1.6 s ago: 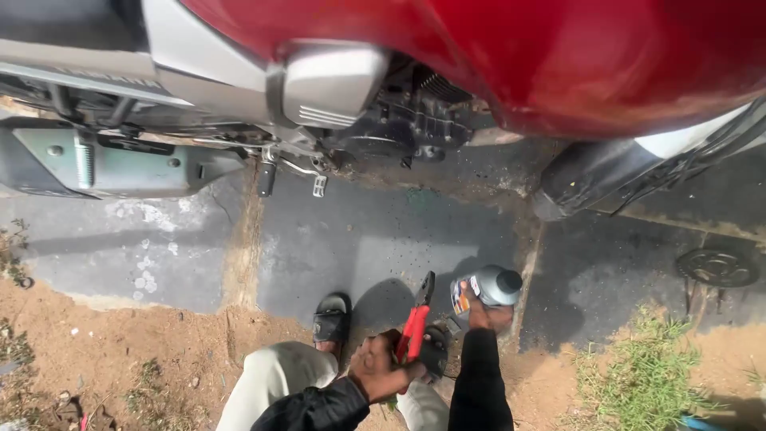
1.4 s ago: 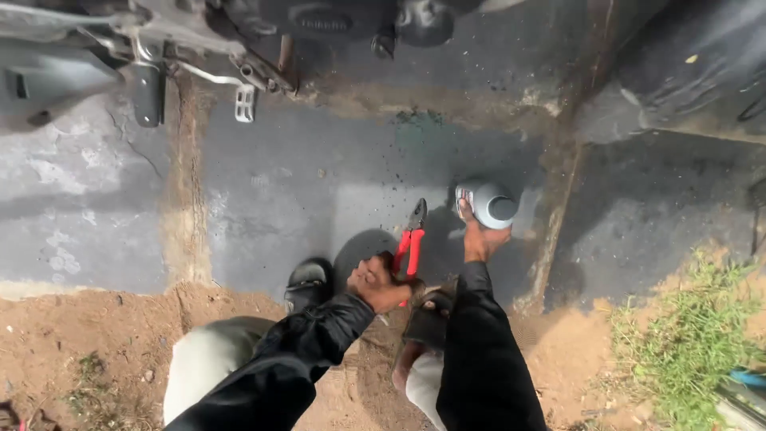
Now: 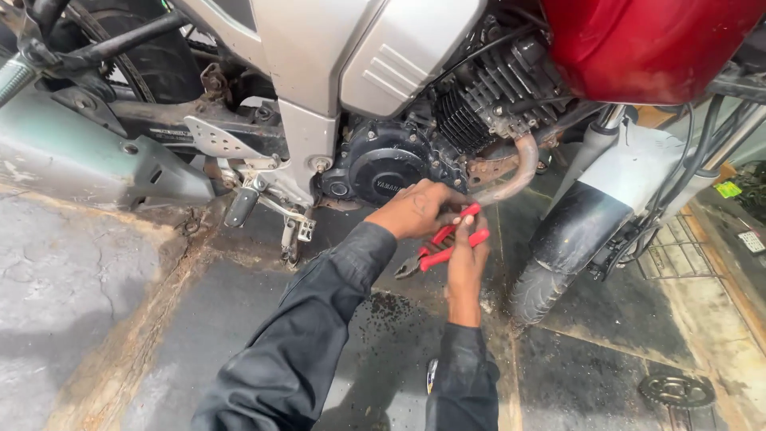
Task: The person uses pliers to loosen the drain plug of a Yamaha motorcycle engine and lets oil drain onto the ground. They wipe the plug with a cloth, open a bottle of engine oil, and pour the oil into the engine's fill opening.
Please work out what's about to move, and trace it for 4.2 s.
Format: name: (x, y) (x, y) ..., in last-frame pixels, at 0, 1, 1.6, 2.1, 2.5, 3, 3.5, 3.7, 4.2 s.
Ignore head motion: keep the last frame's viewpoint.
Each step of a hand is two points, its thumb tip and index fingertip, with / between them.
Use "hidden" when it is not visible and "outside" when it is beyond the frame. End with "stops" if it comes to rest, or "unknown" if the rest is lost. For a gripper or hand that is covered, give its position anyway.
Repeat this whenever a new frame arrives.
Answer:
red-handled pliers: (438, 249) (467, 241) (471, 231) (463, 222) (454, 233) (475, 238) (462, 259) (402, 330) hidden
left hand: (457, 226)/(468, 208) (457, 246)/(484, 220) (445, 240)/(474, 217) (456, 265)/(473, 224) (468, 237)/(454, 227) (465, 252)/(465, 244) (447, 281)/(454, 266) (401, 349)/(401, 338) (404, 401)/(406, 385)
right hand: (466, 217)/(470, 204) (461, 235)/(481, 224) (477, 207)/(506, 212) (489, 213)/(494, 213) (453, 237)/(468, 220) (467, 242)/(507, 218) (471, 261)/(459, 248) (435, 264)/(429, 249) (408, 229)/(417, 219)

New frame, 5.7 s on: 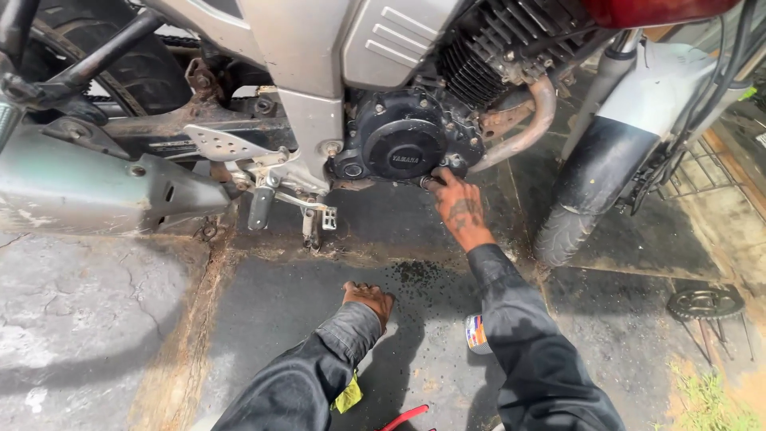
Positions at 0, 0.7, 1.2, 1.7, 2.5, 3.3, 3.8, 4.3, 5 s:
black oil plug with dipstick: (430, 182) (433, 184) (434, 180) (459, 224) (466, 286) (461, 300) (464, 310) (470, 304) (460, 331)
yellow cloth: (348, 394) (348, 394) (348, 394) (348, 381) (463, 299) (456, 313) (453, 317) (428, 313) (434, 330)
left hand: (378, 322)/(385, 301) (376, 333)/(381, 307) (373, 333)/(381, 306) (336, 374)/(331, 368) (411, 279)/(421, 287) (439, 308)/(439, 291) (448, 306)/(450, 302) (411, 306)/(409, 296) (430, 322)/(432, 318)
right hand: (441, 196)/(432, 182) (437, 195)/(442, 187) (446, 193)/(438, 180) (471, 230)/(468, 216) (480, 289)/(476, 280) (473, 301)/(467, 298) (468, 321)/(466, 321) (474, 315)/(471, 325) (463, 336)/(458, 333)

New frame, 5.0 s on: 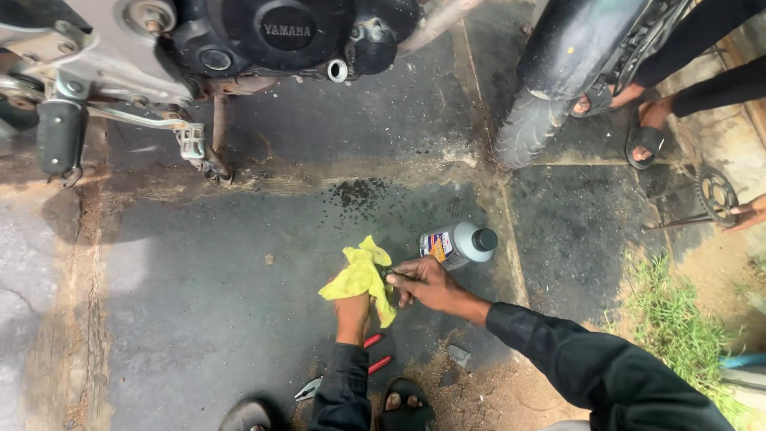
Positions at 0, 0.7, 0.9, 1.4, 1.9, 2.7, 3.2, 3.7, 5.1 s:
grey engine oil bottle: (456, 245) (458, 240) (426, 228) (350, 283) (357, 281) (341, 302) (338, 296) (356, 320) (368, 261)
black oil plug with dipstick: (391, 277) (461, 293) (461, 293) hidden hidden hidden hidden hidden hidden
yellow cloth: (363, 278) (302, 289) (301, 295) (199, 321) stops
black bottle cap: (483, 239) (478, 228) (438, 213) (351, 259) hidden hidden hidden hidden (313, 250)
left hand: (363, 265)/(365, 260) (300, 292)/(265, 281) (290, 305)/(280, 292) (363, 268)/(359, 241) (362, 256)/(341, 250) (368, 280)/(366, 263) (379, 235)/(374, 227) (361, 252)/(359, 239) (316, 256)/(322, 244)
right hand: (398, 280)/(393, 276) (440, 253)/(459, 238) (408, 241)/(419, 224) (346, 297)/(344, 271) (343, 282)/(343, 260) (351, 302)/(348, 273) unknown

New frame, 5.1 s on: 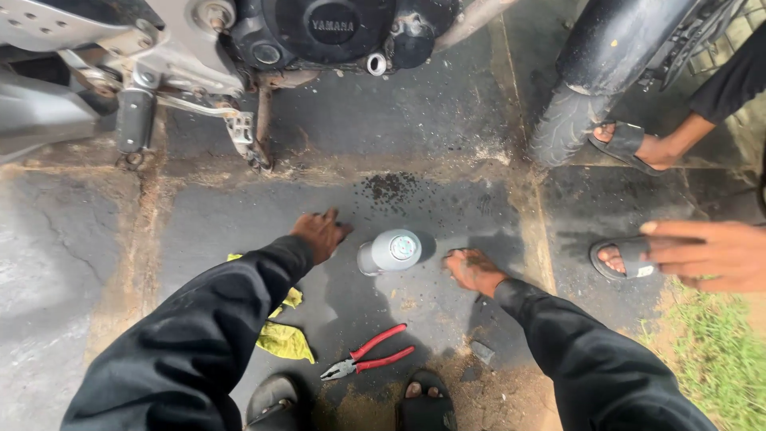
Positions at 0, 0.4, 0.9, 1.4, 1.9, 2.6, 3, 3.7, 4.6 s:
black oil plug with dipstick: hidden hidden hidden (457, 248) (410, 236) (408, 232) (407, 233) (404, 236) (404, 250)
black bottle cap: (339, 231) (330, 250) (319, 274) stops
left hand: (340, 238)/(347, 226) (327, 281)/(349, 236) (376, 206)/(353, 186) (427, 244)/(387, 214) (416, 249)/(404, 226) (419, 251)/(407, 227) (411, 244)/(406, 224) stops
right hand: (447, 277)/(446, 262) (484, 287)/(479, 285) (483, 279)/(469, 271) (454, 262)/(450, 258) (413, 243)/(404, 234) (427, 245)/(403, 231) (423, 247)/(413, 235) (421, 252)/(408, 238) (400, 255)/(409, 237)

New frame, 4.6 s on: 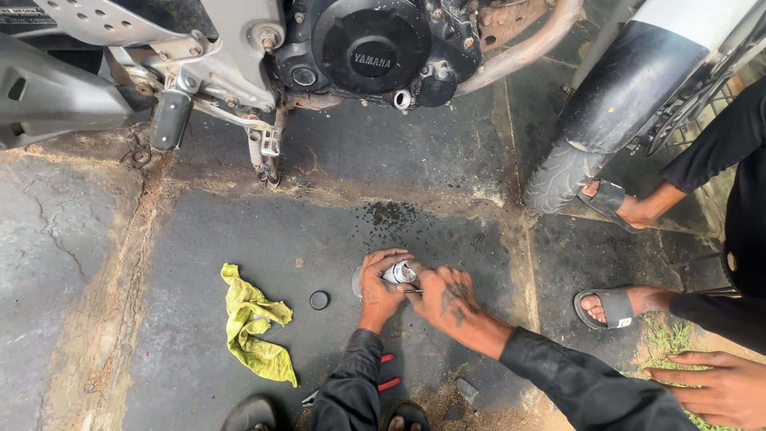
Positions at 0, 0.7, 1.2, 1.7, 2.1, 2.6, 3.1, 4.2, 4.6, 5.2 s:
grey engine oil bottle: (385, 278) (389, 277) (394, 278) (407, 284) (417, 279) (419, 284) (426, 281) (413, 280) stops
black oil plug with dipstick: (410, 285) (413, 285) (414, 278) (422, 286) (425, 276) (427, 291) (462, 275) (409, 333) stops
yellow cloth: (253, 324) (253, 324) (253, 324) (253, 324) (253, 324) (253, 324) (253, 324) (340, 308) (284, 338) (297, 337)
left hand: (419, 275)/(411, 258) (414, 275)/(410, 259) (417, 292)/(412, 262) (409, 284)/(411, 267) (433, 305)/(430, 267) (423, 298)/(427, 263) (425, 309)/(429, 258) (330, 302)/(328, 303) (250, 307)/(273, 316) (330, 303)/(298, 293)
right hand: (407, 290)/(416, 272) (401, 282)/(408, 272) (408, 290)/(408, 274) (407, 289)/(410, 281) (416, 293)/(418, 277) (425, 288)/(419, 283) (452, 277)/(452, 271) (350, 346)/(340, 320) (310, 350)/(313, 355) (357, 410)/(350, 396)

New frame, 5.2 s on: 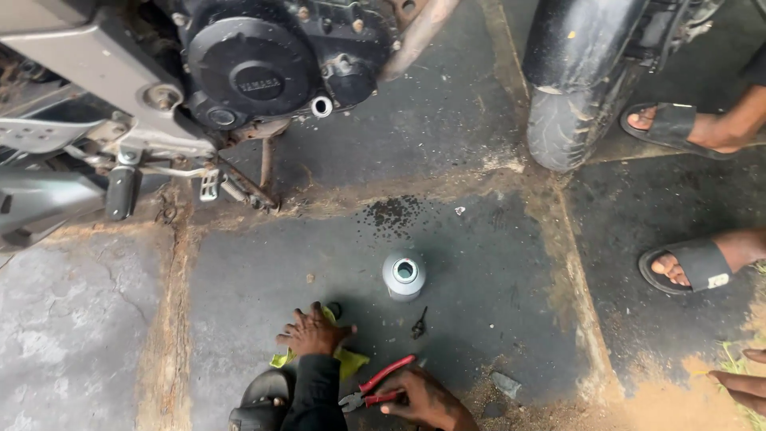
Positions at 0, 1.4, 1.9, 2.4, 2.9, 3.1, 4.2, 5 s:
grey engine oil bottle: (403, 275) (409, 222) (414, 222) (402, 196) (394, 168) (393, 162) (385, 176) (400, 204)
yellow cloth: (323, 350) (323, 329) stops
left hand: (351, 313)/(322, 309) (365, 268)/(363, 185) (395, 242)/(402, 186) (367, 196)/(360, 151) (365, 172)/(357, 144) (362, 167)/(356, 143) (191, 53)/(144, 5) (199, 90)/(182, 72)
right hand: (384, 415)/(378, 402) (374, 273)/(399, 224) (380, 242)/(439, 192) (371, 216)/(430, 168) (374, 200)/(427, 148) (377, 201)/(422, 144) (335, 189)/(413, 146) (339, 221)/(426, 171)

